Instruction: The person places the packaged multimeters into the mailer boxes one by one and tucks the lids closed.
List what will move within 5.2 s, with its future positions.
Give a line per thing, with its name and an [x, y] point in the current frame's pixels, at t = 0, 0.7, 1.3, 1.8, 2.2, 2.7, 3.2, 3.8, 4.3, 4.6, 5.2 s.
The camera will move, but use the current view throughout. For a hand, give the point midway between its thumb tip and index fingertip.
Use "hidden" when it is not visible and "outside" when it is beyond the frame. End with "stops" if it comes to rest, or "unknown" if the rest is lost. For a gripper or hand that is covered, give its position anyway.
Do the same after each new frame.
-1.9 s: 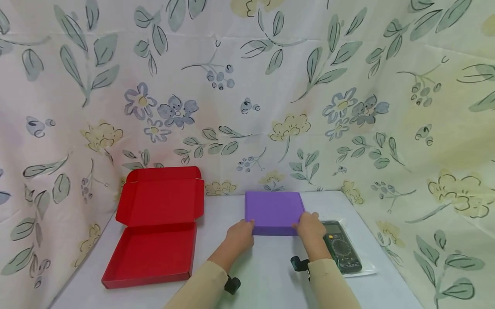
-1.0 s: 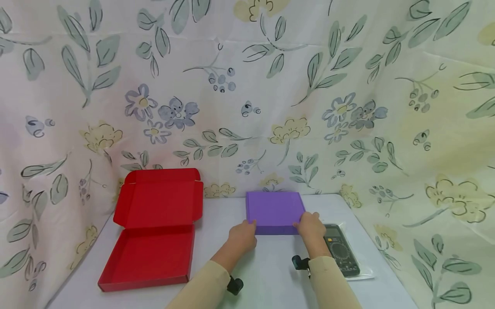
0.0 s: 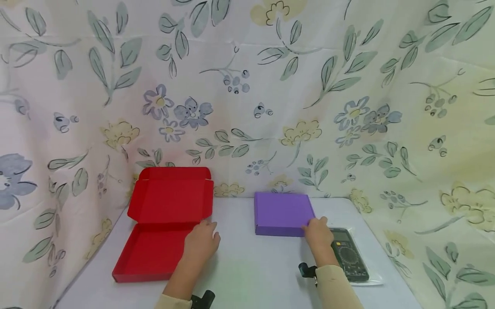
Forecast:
red mailer box: [168, 226] [168, 226] [168, 226] [168, 226] [175, 227] [187, 232] [199, 236] [211, 240] [223, 245] stops
left hand: [216, 233] [154, 233] [121, 246] [123, 248] [131, 250] [143, 256] [154, 259] [168, 264] [180, 271] stops

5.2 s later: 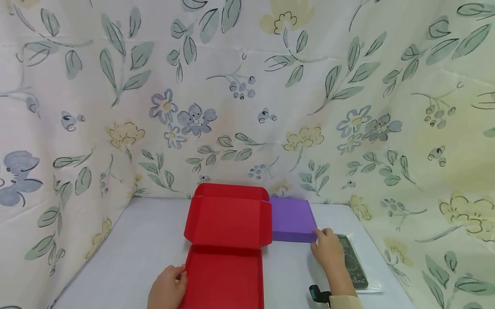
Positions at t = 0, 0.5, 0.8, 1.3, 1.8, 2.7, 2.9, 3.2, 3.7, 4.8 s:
multimeter in plastic bag: [351, 261] [351, 261] [351, 261] [344, 260] [343, 260] [343, 260] [343, 261] [345, 262] [348, 262] [334, 271]
right hand: [316, 238] [335, 249] [342, 253] [345, 263] [344, 263] [343, 262] [342, 262] [345, 263] [347, 265] [337, 274]

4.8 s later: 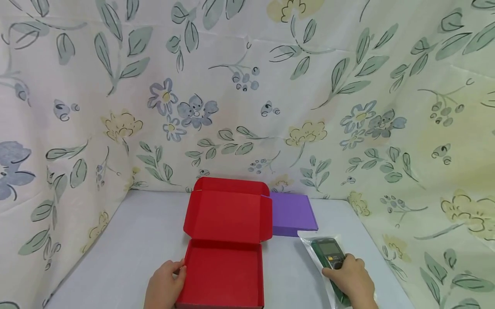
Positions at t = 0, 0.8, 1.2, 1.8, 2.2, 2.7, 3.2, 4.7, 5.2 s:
multimeter in plastic bag: [334, 267] [319, 269] [312, 269] [302, 269] [295, 269] [283, 271] [263, 272] [229, 267] [230, 268]
right hand: [336, 270] [321, 270] [314, 270] [302, 271] [293, 272] [279, 275] [259, 278] [226, 275] [228, 274]

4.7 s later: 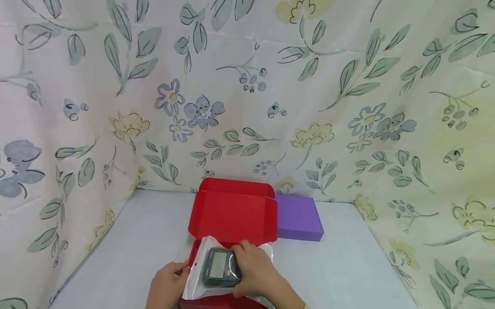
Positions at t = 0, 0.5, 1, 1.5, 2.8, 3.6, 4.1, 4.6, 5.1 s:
right hand: [230, 277] [233, 276] [230, 276] [226, 278] [224, 281] [225, 284] [225, 283] [225, 284] [231, 266]

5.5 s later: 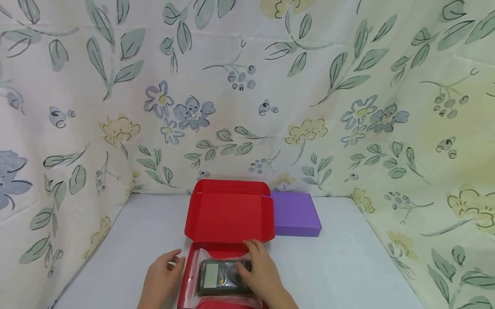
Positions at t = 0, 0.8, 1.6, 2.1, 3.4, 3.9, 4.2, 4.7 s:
left hand: [181, 258] [186, 234] [193, 227] [199, 229] [202, 236] [202, 238] [202, 241] [199, 245]
right hand: [239, 255] [263, 236] [267, 232] [261, 233] [257, 238] [259, 240] stops

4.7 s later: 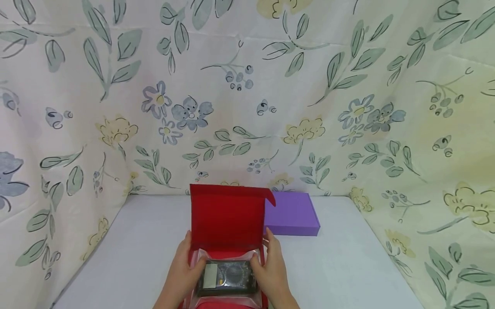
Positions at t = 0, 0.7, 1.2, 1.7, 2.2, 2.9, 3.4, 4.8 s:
red mailer box: [227, 246] [226, 251] [225, 256] [225, 258] [225, 262] [224, 269] [224, 274] [223, 275]
left hand: [198, 245] [194, 245] [192, 245] [188, 249] [186, 253] [184, 264] [184, 276] unknown
right hand: [260, 243] [260, 246] [262, 250] [262, 256] [261, 257] [267, 263] [270, 266] [265, 263]

